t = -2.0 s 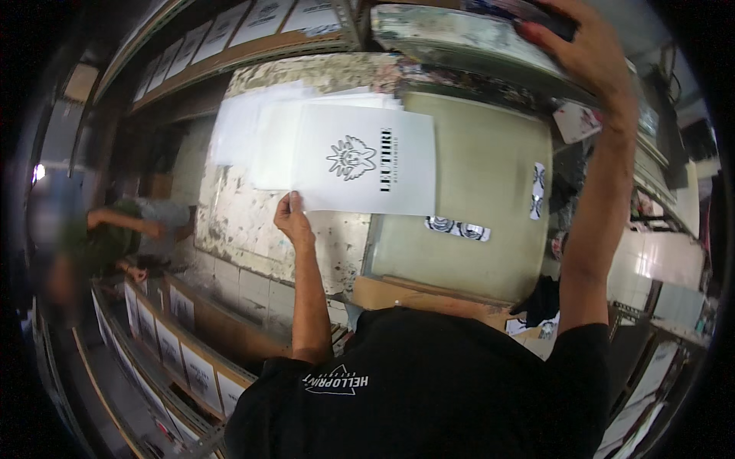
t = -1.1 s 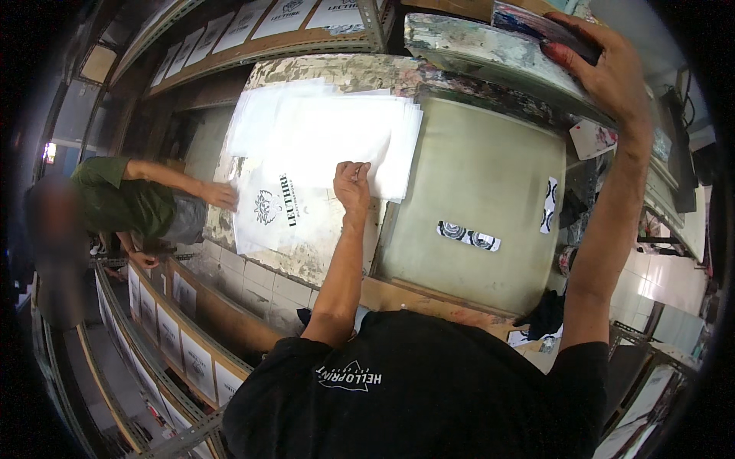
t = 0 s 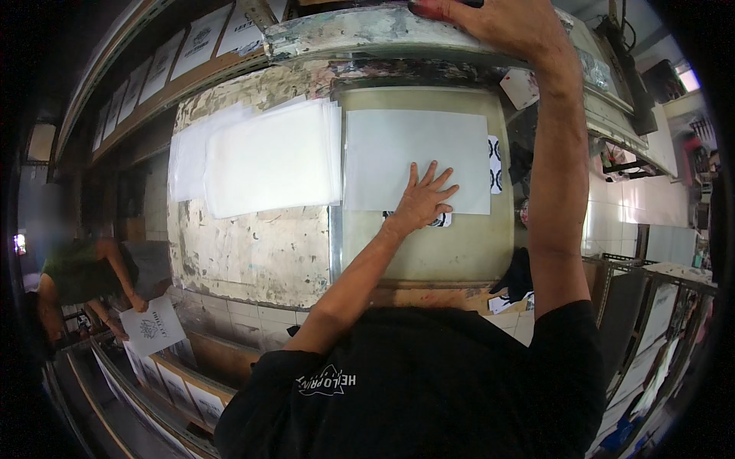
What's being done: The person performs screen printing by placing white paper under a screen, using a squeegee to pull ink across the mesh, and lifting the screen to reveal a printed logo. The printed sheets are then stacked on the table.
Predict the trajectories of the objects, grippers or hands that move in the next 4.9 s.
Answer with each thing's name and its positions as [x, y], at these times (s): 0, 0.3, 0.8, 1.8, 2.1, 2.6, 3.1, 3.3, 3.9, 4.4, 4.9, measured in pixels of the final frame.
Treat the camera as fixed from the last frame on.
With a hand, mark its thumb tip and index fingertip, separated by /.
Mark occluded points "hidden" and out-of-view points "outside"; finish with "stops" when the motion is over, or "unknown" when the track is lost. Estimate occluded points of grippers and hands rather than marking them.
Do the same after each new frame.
ink-stained screen printing frame: [423, 26] [426, 83] [424, 142] [424, 143] [424, 135] [429, 38] [414, 27] [413, 31] [414, 27] [411, 37] [425, 41]
ink-stained squeegee: [442, 3] [418, 54] [428, 200] [431, 129] [442, 200] [427, 7] outside outside outside [422, 1] [425, 1]
white paper sheet: [417, 162] [412, 167] hidden hidden hidden [424, 161] [323, 181] [264, 202] [220, 226] stops
white paper sheet: hidden hidden hidden hidden hidden hidden hidden hidden [279, 159] [380, 158] [419, 160]
left hand: [452, 212]/[457, 188] [420, 193]/[386, 144] [378, 239]/[348, 208] [379, 241]/[348, 214] [372, 224]/[335, 201] [370, 193]/[359, 192] [255, 219]/[258, 218] [215, 250]/[213, 253] [295, 177]/[292, 178] [414, 186]/[412, 159] [454, 198]/[457, 172]
right hand: [423, 8]/outside [439, 82]/[436, 36] [425, 211]/[410, 180] [431, 131]/[416, 116] [436, 213]/[425, 183] [441, 33]/outside [453, 11]/outside [455, 15]/outside [449, 19]/outside [437, 20]/outside [434, 20]/outside

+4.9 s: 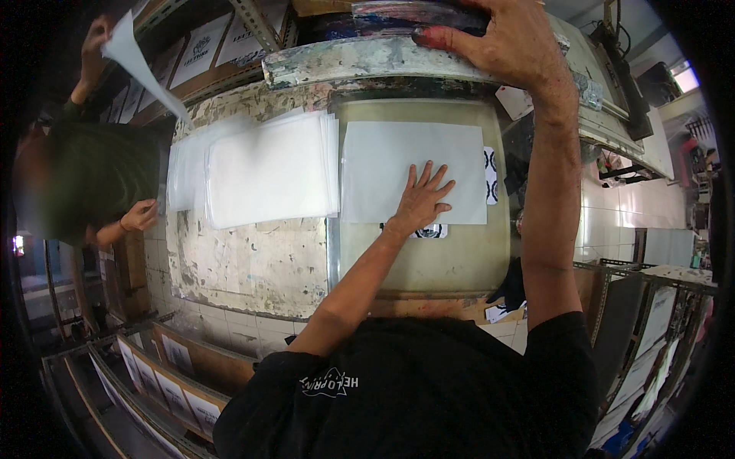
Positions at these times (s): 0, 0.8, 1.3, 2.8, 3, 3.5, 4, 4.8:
ink-stained screen printing frame: [419, 55] [417, 153] [421, 157] [419, 57] [421, 53] [404, 51] [404, 50] [415, 57]
ink-stained squeegee: [419, 16] [428, 211] [426, 118] [419, 23] [420, 18] [426, 18] [425, 17] [417, 22]
white paper sheet: [415, 172] hidden hidden [416, 175] [407, 174] [257, 208] [217, 256] [217, 256]
white paper sheet: hidden hidden hidden hidden hidden hidden [262, 178] [402, 161]
left hand: [450, 209]/[452, 183] [380, 249]/[345, 222] [379, 255]/[347, 228] [367, 204]/[358, 202] [344, 197]/[345, 198] [213, 253]/[209, 255] [319, 197]/[310, 196] [427, 199]/[429, 175]
right hand: [428, 36]/[435, 2] [424, 218]/[413, 191] [426, 131]/[412, 100] [426, 44]/[429, 5] [424, 33]/outside [434, 33]/outside [435, 36]/outside [428, 41]/[438, 5]

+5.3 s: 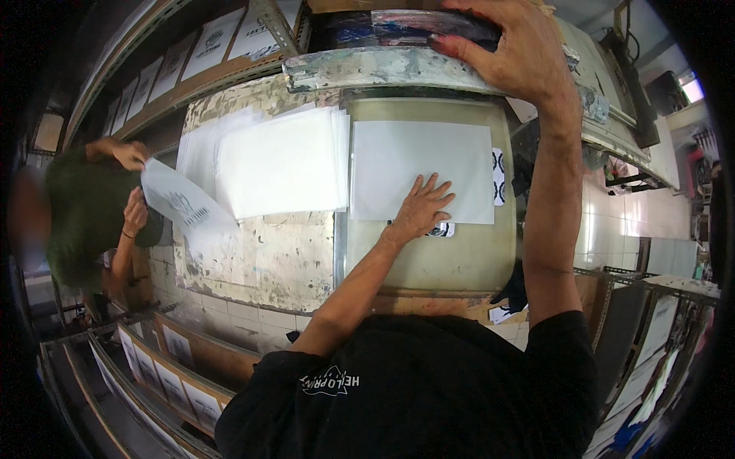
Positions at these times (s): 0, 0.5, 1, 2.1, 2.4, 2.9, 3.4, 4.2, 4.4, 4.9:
ink-stained screen printing frame: [434, 61] [429, 142] [434, 123] [427, 156] [427, 156] [428, 150] [432, 121] [407, 56] [411, 55] [414, 56]
ink-stained squeegee: [434, 28] [442, 172] [436, 109] [434, 175] [436, 101] [442, 160] [444, 121] [433, 34] [439, 36] [443, 36]
white paper sheet: [423, 172] [422, 182] [421, 192] hidden hidden hidden [417, 199] [304, 183] [273, 186] [273, 186]
left hand: [448, 218]/[453, 196] [375, 212]/[315, 172] [447, 244]/[447, 218] [384, 250]/[354, 225] [386, 251]/[356, 225] [386, 248]/[352, 226] [342, 195]/[333, 190] [251, 235]/[242, 232] [231, 284]/[233, 285] [257, 339]/[258, 345]
right hand: [446, 45]/[459, 12] [447, 187]/[443, 151] [453, 121]/[451, 84] [435, 190]/[423, 157] [434, 108]/[423, 80] [439, 164]/[424, 149] [441, 153]/[446, 103] [444, 51]/[450, 17] [450, 54]/[454, 17] [453, 52]/[457, 16]

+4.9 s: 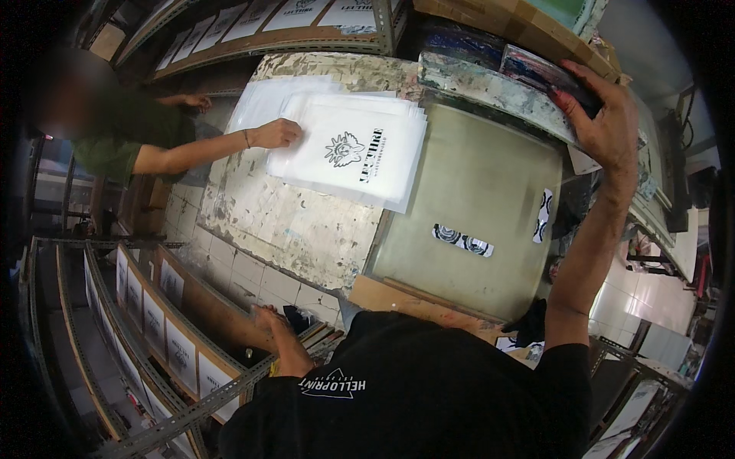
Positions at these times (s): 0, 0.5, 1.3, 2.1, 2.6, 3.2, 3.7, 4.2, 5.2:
ink-stained screen printing frame: [514, 83] [510, 80] [519, 89] [521, 106] [490, 174] [485, 179] [487, 174] [518, 153] [520, 76]
ink-stained squeegee: [549, 76] [545, 72] [539, 66] [539, 85] [487, 223] [508, 127] [504, 145] [522, 170] [541, 55]
white paper sheet: hidden [347, 141] [452, 174] [480, 189] hidden hidden hidden [490, 222] [340, 169]
left hand: [257, 303]/[256, 309] [369, 193]/[360, 181] [472, 211]/[476, 183] [496, 227]/[502, 194] [422, 246]/[400, 204] [417, 253]/[401, 218] [418, 252]/[398, 218] [419, 181]/[389, 148] [272, 193]/[264, 194]
right hand: [554, 92]/[564, 62] [553, 91]/[563, 62] [552, 88]/[561, 59] [546, 107]/[558, 75] [479, 225]/[478, 199] [503, 137]/[502, 109] [499, 148]/[491, 130] [499, 194]/[521, 150] [543, 75]/[558, 43]

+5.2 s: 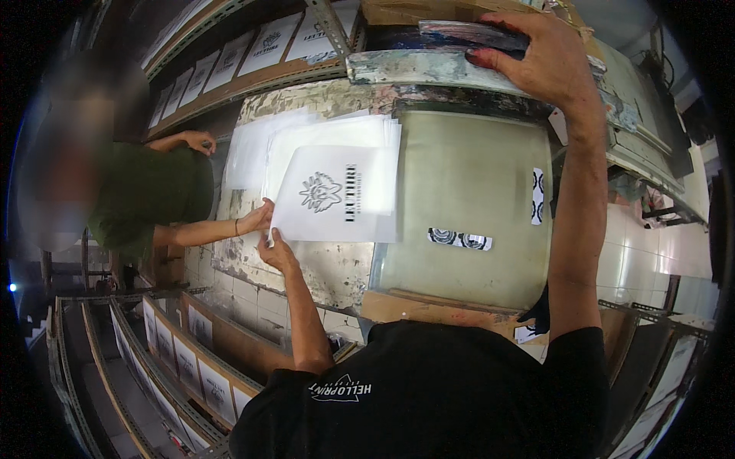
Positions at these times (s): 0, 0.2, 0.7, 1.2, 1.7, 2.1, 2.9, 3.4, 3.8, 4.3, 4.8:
ink-stained screen printing frame: [465, 63] [466, 60] [466, 55] [476, 62] [476, 63] [478, 123] [472, 167] [472, 167] [473, 160] [484, 86] [471, 55]
ink-stained squeegee: [473, 37] [475, 35] [479, 32] [472, 33] [468, 37] [477, 103] [478, 158] [480, 100] [483, 193] [480, 69] [477, 32]
white paper sheet: [333, 193] [306, 201] [306, 201] hidden hidden hidden hidden hidden hidden hidden hidden
white paper sheet: hidden hidden [331, 167] [449, 165] [466, 184] [462, 189] [462, 189] [462, 189] [462, 189] [462, 189] [396, 163]
left hand: [275, 226]/[268, 228] [294, 213]/[278, 214] [372, 183]/[371, 181] [471, 210]/[478, 190] [490, 235]/[498, 215] [457, 206]/[415, 161] [417, 257]/[397, 228] [419, 257]/[396, 228] [417, 247]/[391, 222] [409, 200]/[386, 189] [339, 190]/[340, 191]
right hand: [480, 55]/[488, 18] [482, 54]/[488, 17] [488, 51]/[491, 13] [476, 46]/[494, 19] [475, 47]/[494, 18] [487, 125]/[488, 82] [476, 170]/[469, 139] [476, 106]/[467, 88] [480, 196]/[469, 176] [484, 96]/[486, 51] [487, 47]/[484, 14]

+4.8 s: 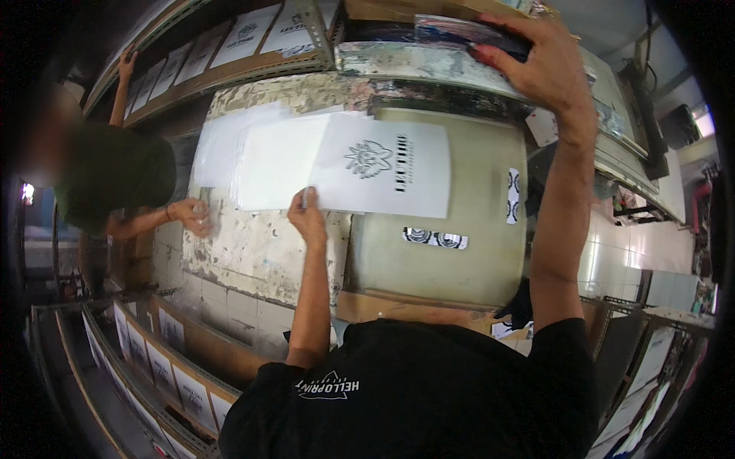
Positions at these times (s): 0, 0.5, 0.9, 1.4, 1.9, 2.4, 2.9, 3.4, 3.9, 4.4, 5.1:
ink-stained screen printing frame: [459, 55] [453, 59] [452, 56] [462, 65] [467, 76] [454, 154] [449, 167] [449, 167] [451, 160] [463, 66] [453, 50]
ink-stained squeegee: [471, 33] [472, 39] [470, 35] [466, 34] [468, 43] [453, 193] [450, 182] [459, 118] [462, 220] [469, 43] [472, 26]
white paper sheet: [381, 164] [249, 177] [249, 177] [249, 177] [249, 177] [249, 177] hidden hidden hidden hidden hidden
white paper sheet: hidden hidden [315, 160] [424, 169] hidden hidden hidden hidden hidden [440, 182] [305, 179]
left hand: [311, 189]/[311, 189] [296, 195]/[280, 196] [341, 178]/[338, 175] [453, 210]/[460, 190] unknown
right hand: [480, 49]/[481, 16] [483, 59]/[483, 22] [482, 55]/[485, 17] [474, 55]/[488, 25] [478, 58]/[494, 30] [457, 203]/[455, 175] [447, 196]/[441, 162] [456, 124]/[446, 104] [456, 225]/[446, 200] [483, 67]/[484, 25] [490, 44]/[490, 12]

